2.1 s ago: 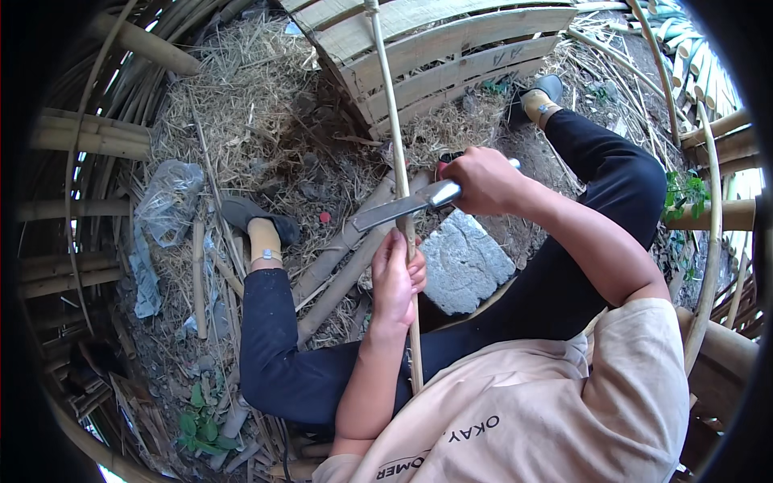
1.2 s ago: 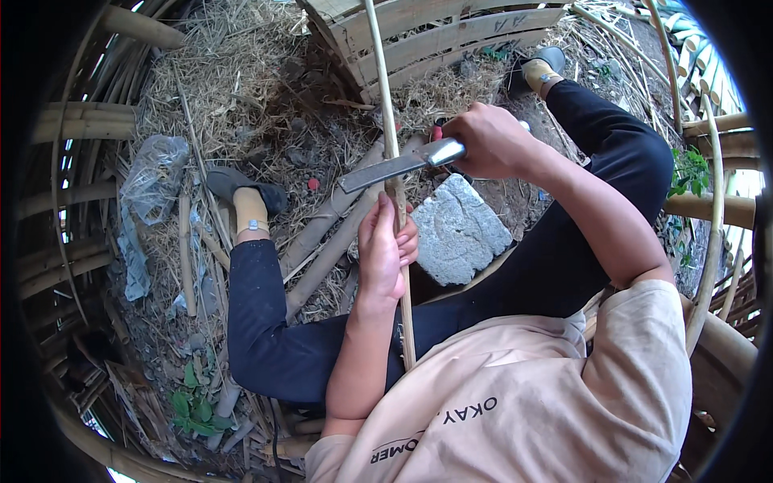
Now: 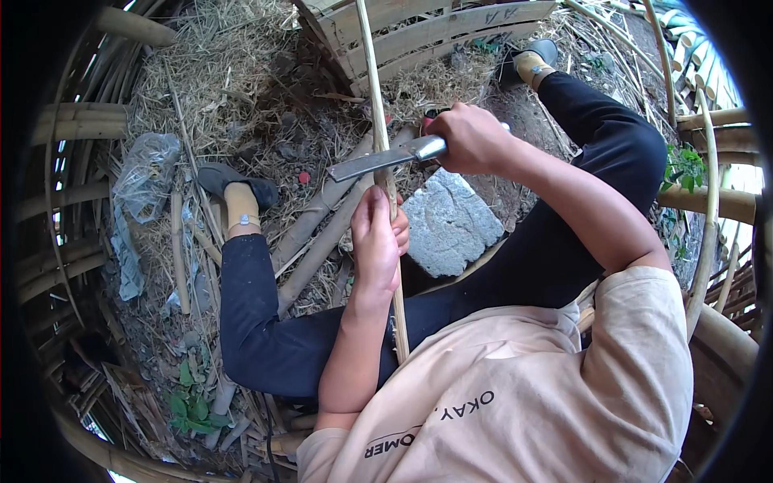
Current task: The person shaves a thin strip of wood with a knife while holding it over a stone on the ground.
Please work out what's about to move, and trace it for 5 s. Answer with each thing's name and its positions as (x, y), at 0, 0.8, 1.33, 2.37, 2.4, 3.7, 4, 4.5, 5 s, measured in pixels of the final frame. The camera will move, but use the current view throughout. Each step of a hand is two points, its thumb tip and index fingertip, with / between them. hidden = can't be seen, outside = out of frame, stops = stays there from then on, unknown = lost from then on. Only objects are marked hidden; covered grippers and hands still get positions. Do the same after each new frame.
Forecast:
knife with shiny metal handle: (411, 151) (443, 66) (411, 104) (447, 54) (463, 36) (261, 203) (265, 213) (272, 200) (277, 193)
long thin bamboo strip: (384, 167) (385, 162) (373, 159) (377, 166) (372, 166) (357, 175) (361, 166) (367, 166) (374, 166)
left hand: (374, 187)/(399, 200) (372, 187)/(400, 201) (362, 182)/(390, 197) (366, 180)/(392, 200) (363, 182)/(389, 202) (376, 204)/(382, 219) (372, 208)/(378, 222) (379, 207)/(383, 219) (383, 200)/(385, 218)
right hand: (446, 149)/(441, 143) (459, 82)/(465, 77) (417, 134)/(446, 133) (470, 72)/(474, 68) (483, 58)/(487, 55) (672, 125)/(673, 118) (626, 192)/(649, 220) (619, 204)/(638, 226) (666, 92)/(677, 89)

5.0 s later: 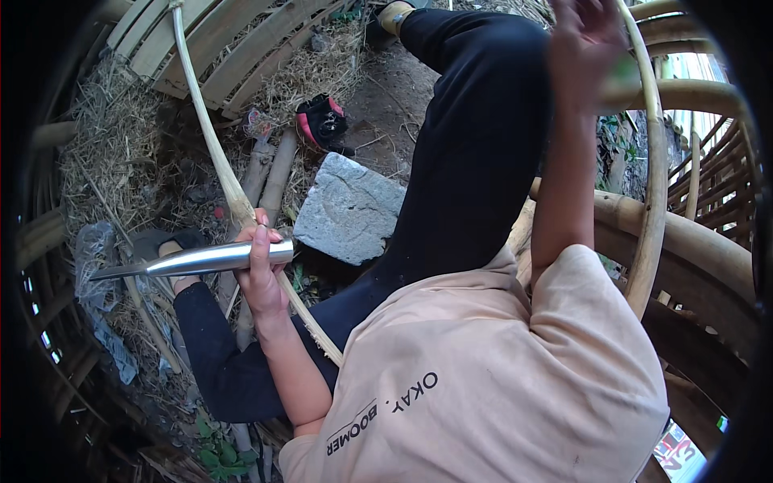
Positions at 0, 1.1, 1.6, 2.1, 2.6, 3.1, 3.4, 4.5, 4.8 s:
knife with shiny metal handle: (169, 264) (211, 210) (198, 178) (239, 163) (227, 139) (252, 137) (257, 140) (265, 121) (268, 163)
long thin bamboo strip: (238, 200) (257, 186) (247, 207) (254, 190) (246, 187) (246, 185) (244, 189) (252, 190) (255, 195)
left hand: (256, 229)/(267, 241) (296, 222)/(300, 232) (224, 238)/(255, 203) (274, 210)/(270, 213) (244, 222)/(235, 213) (236, 218)/(252, 212) (227, 218)/(246, 217) (238, 219)/(260, 215) (239, 222)/(261, 217)
right hand: outside (306, 264)/(283, 222) (311, 268)/(271, 242) (315, 257)/(307, 250) (257, 189)/(261, 177) (287, 164)/(275, 147) (289, 141)/(288, 124) (293, 126)/(295, 116) (294, 157)/(297, 148)

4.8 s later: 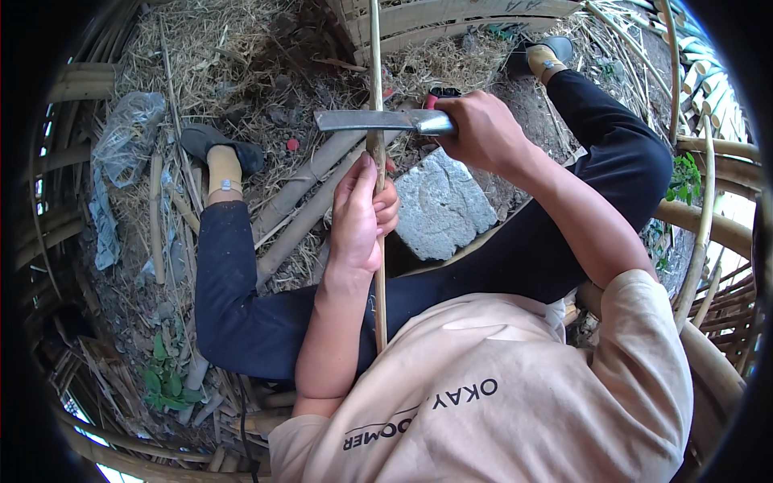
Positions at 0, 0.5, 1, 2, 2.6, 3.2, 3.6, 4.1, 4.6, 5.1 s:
knife with shiny metal handle: (409, 121) (442, 91) (456, 70) (464, 62) (435, 89) (440, 90) (456, 92) (449, 90) (446, 99) (440, 103)
long thin bamboo strip: (376, 142) (396, 140) (409, 130) (406, 148) (398, 146) stops
left hand: (366, 159)/(392, 167) (383, 157)/(409, 168) (386, 154)/(422, 175) (390, 167)/(417, 184) (381, 159)/(411, 177) (383, 156)/(420, 179) (196, 142)/(160, 150) (215, 181)/(190, 179) (217, 249)/(185, 243) (335, 204)/(331, 195)
right hand: (440, 130)/(445, 124) (465, 100)/(463, 92) (465, 98)/(481, 100) (482, 83)/(479, 77) (445, 107)/(457, 105) (458, 110)/(461, 102) (471, 111)/(475, 105) (469, 112)/(470, 101) (480, 119)/(475, 108) (476, 118)/(475, 107)

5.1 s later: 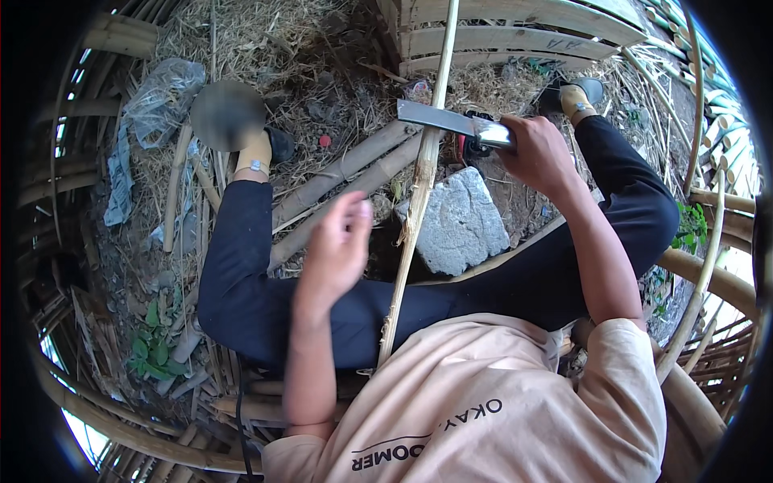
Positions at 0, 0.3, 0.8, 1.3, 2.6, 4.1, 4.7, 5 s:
knife with shiny metal handle: (473, 127) (469, 128) (464, 137) (454, 136) (452, 162) (476, 105) (454, 159) (481, 106)
left hand: (364, 205)/(358, 196) (426, 168)/(434, 180) (412, 160)/(438, 177) (413, 175)/(433, 184) (416, 182)/(438, 191) (409, 185)/(417, 194) (415, 187)/(427, 190) (409, 187)/(419, 186)
right hand: (504, 146)/(505, 136) (503, 148)/(503, 137) (489, 158)/(488, 141) (486, 146)/(489, 138) (482, 174)/(483, 163) (510, 118)/(508, 114) (478, 160)/(476, 152) (508, 120)/(507, 111)

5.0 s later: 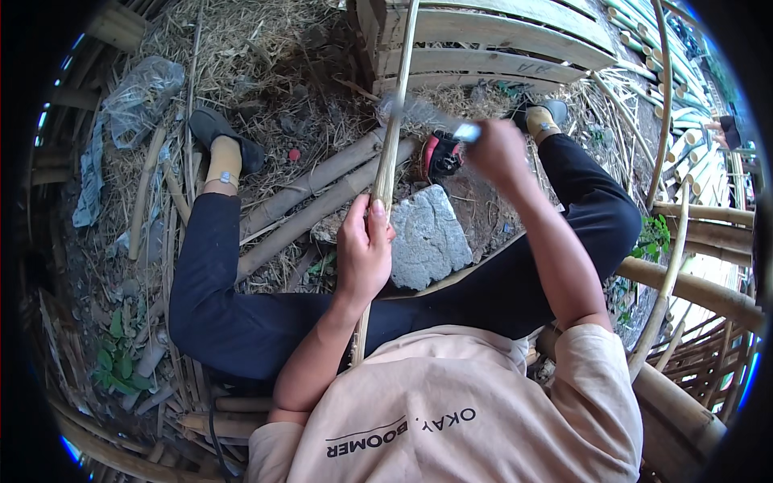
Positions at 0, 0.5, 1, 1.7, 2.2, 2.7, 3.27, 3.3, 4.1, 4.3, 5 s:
knife with shiny metal handle: (451, 126) (421, 176) (444, 140) (436, 147) (430, 144) (429, 149) (435, 134) (436, 135) (435, 136) (442, 122) (409, 178)
long thin bamboo strip: (385, 175) (389, 167) (398, 189) (392, 187) (389, 187) (388, 186) (393, 186) (393, 185) (389, 188) (386, 185) (387, 196)
left hand: (378, 202)/(387, 202) (390, 204)/(393, 199) (396, 215)/(390, 202) (398, 213)/(389, 204) (392, 216)/(385, 207) (391, 214)/(384, 205) (393, 215)/(385, 202) (393, 213)/(385, 201) (389, 222)/(383, 207) (389, 220)/(385, 206) (400, 219)/(394, 208)
right hand: (476, 140)/(475, 131) (450, 183)/(445, 175) (465, 147)/(467, 142) (459, 165)/(456, 157) (459, 156)/(457, 151) (455, 165)/(455, 159) (458, 157)/(459, 150) (460, 153)/(461, 147) (460, 154)/(455, 148) (463, 149)/(461, 142) (445, 172)/(443, 166)

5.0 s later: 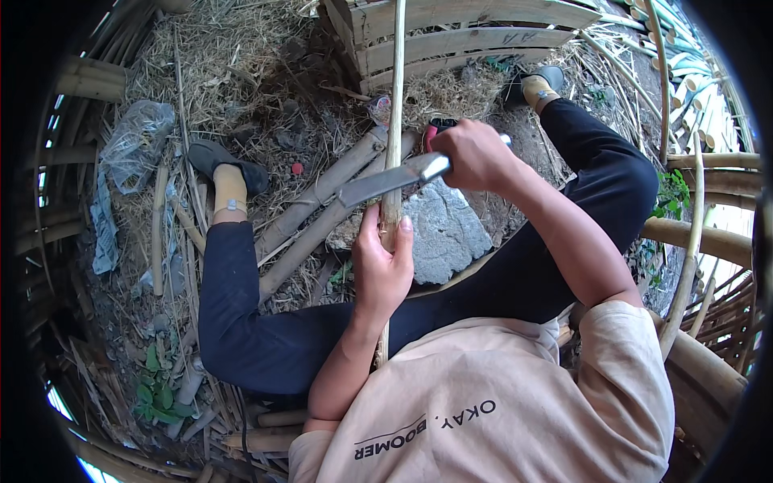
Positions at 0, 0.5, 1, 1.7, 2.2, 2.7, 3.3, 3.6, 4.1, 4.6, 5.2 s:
knife with shiny metal handle: (413, 173) (401, 158) (438, 107) (412, 157) (402, 163) (409, 162) (409, 186) (410, 167) (421, 147) (420, 166) (480, 73)
long thin bamboo strip: (391, 196) (376, 182) (386, 186) (376, 184) (369, 190) (378, 191) (387, 167) (392, 177) (388, 182) (387, 189) (376, 179)
left hand: (407, 217)/(401, 206) (381, 202)/(393, 205) (364, 204)/(400, 204) (375, 206)/(392, 204) (374, 209)/(383, 204) (366, 202)/(386, 203) (374, 207)/(396, 206) (378, 208)/(399, 212) (385, 208)/(401, 213) (387, 206)/(400, 210) (368, 202)/(392, 205)
right hand: (448, 161)/(445, 154) (433, 172)/(442, 166) (443, 130)/(447, 130) (440, 150)/(437, 138) (434, 161)/(428, 148) (442, 164)/(435, 154) (445, 159)/(442, 153) (451, 158)/(445, 148) (455, 146)/(453, 136) (451, 165)/(443, 153) (477, 97)/(491, 102)

